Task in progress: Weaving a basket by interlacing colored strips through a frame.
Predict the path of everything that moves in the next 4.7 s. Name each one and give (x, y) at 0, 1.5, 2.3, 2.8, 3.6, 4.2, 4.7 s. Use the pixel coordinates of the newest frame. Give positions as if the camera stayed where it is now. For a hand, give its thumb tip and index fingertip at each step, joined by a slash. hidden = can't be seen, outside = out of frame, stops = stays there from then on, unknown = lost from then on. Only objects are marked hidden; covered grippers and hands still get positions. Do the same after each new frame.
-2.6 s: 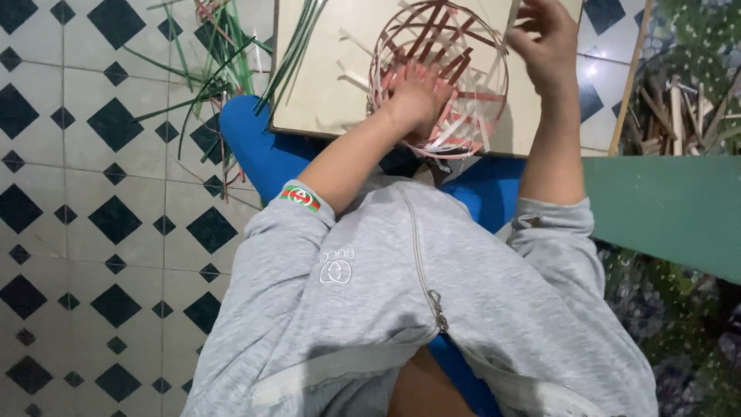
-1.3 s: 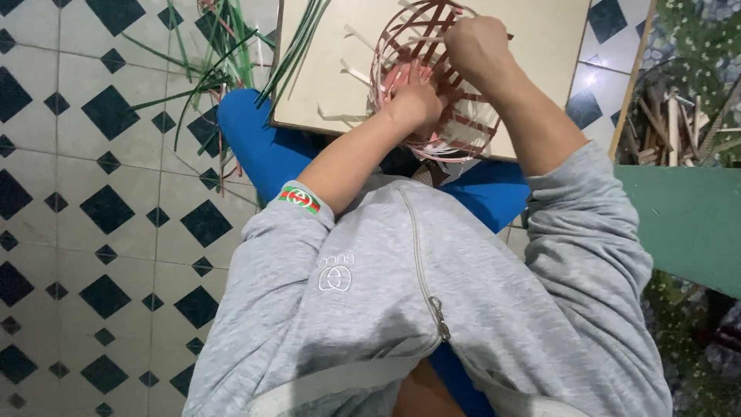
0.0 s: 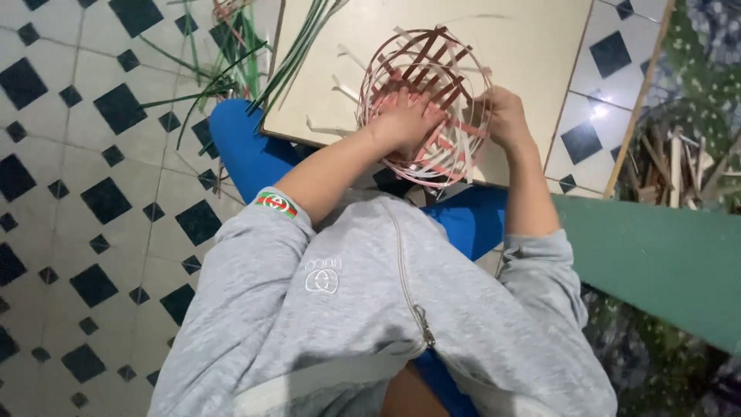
pink and white woven basket: (425, 107) (408, 125) (405, 126) (402, 126) (397, 122) (402, 118) (401, 116)
left hand: (400, 152)/(439, 112) (363, 129)/(345, 91) (362, 117)/(331, 68) (381, 168)/(409, 133) (390, 161)/(404, 134) stops
right hand: (468, 102)/(470, 106) (466, 77)/(467, 110) (455, 87)/(481, 60) (428, 62)/(425, 66) (417, 62)/(419, 70) (419, 51)/(416, 56) (419, 52)/(423, 43)

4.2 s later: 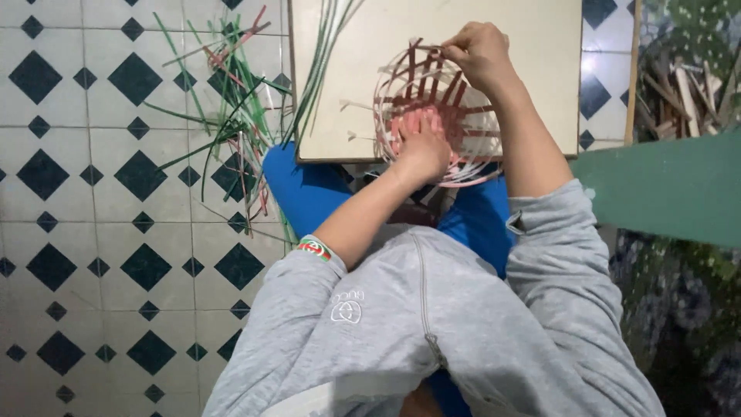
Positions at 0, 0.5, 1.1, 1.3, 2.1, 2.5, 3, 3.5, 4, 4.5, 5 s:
left hand: (440, 156)/(439, 126) (438, 158)/(439, 130) (437, 159)/(440, 127) (436, 158)/(442, 122) (439, 160)/(438, 152) (434, 157)/(432, 163) (436, 161)/(435, 160) (433, 165)/(436, 158) (439, 155)/(437, 160) (439, 157)/(439, 147) (403, 50)/(396, 37)
right hand: (443, 48)/(440, 53) (441, 49)/(443, 40) (434, 42)/(450, 55) (447, 34)/(451, 18) (447, 44)/(438, 47) (450, 59)/(439, 66) (448, 53)/(437, 57) (446, 58)/(439, 59) (422, 92)/(426, 97) (453, 93)/(445, 85) (486, 198)/(488, 162)

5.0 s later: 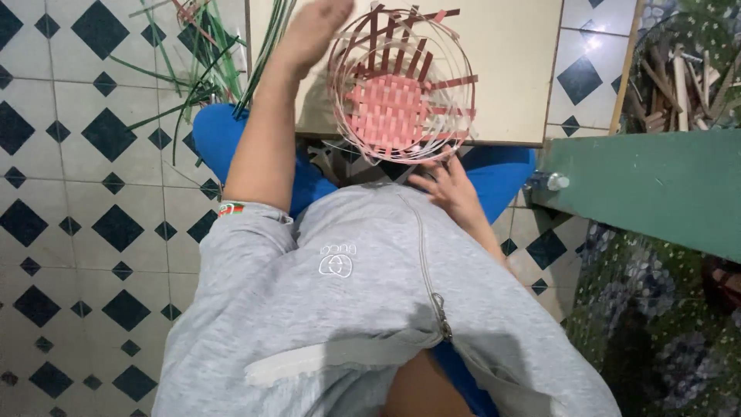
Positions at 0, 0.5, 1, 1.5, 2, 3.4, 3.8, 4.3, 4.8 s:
pink and white woven basket: (401, 88) (402, 69) (400, 69) (390, 87) (390, 83) (408, 70) (404, 69) (407, 70) (411, 67)
left hand: (353, 8)/outside (325, 76)/(317, 54) (308, 28)/(311, 13) (302, 88)/(304, 87) (300, 90)/(288, 72) (345, 151)/(341, 129) (345, 165)/(341, 143) (340, 103)/(351, 86) (332, 92)/(335, 83)
right hand: (437, 177)/(447, 140) (451, 92)/(483, 64) (433, 96)/(473, 53) (446, 99)/(468, 66) (461, 86)/(472, 68) (382, 135)/(382, 130) (377, 136)/(377, 133) (374, 133)/(373, 133) (379, 138)/(383, 129)

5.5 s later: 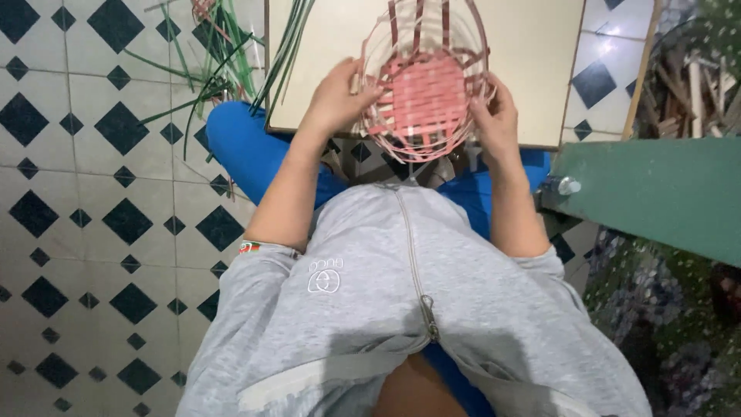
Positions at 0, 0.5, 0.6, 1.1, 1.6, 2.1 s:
pink and white woven basket: (424, 81) (430, 86) stops
left hand: (383, 87)/(374, 69) (415, 12)/outside (430, 44)/(457, 12) outside/(472, 4) (444, 27)/(457, 25) (421, 35)/(421, 41)
right hand: (472, 97)/(487, 73) (401, 166)/(406, 137) (410, 158)/(415, 132) (415, 161)/(416, 150) stops

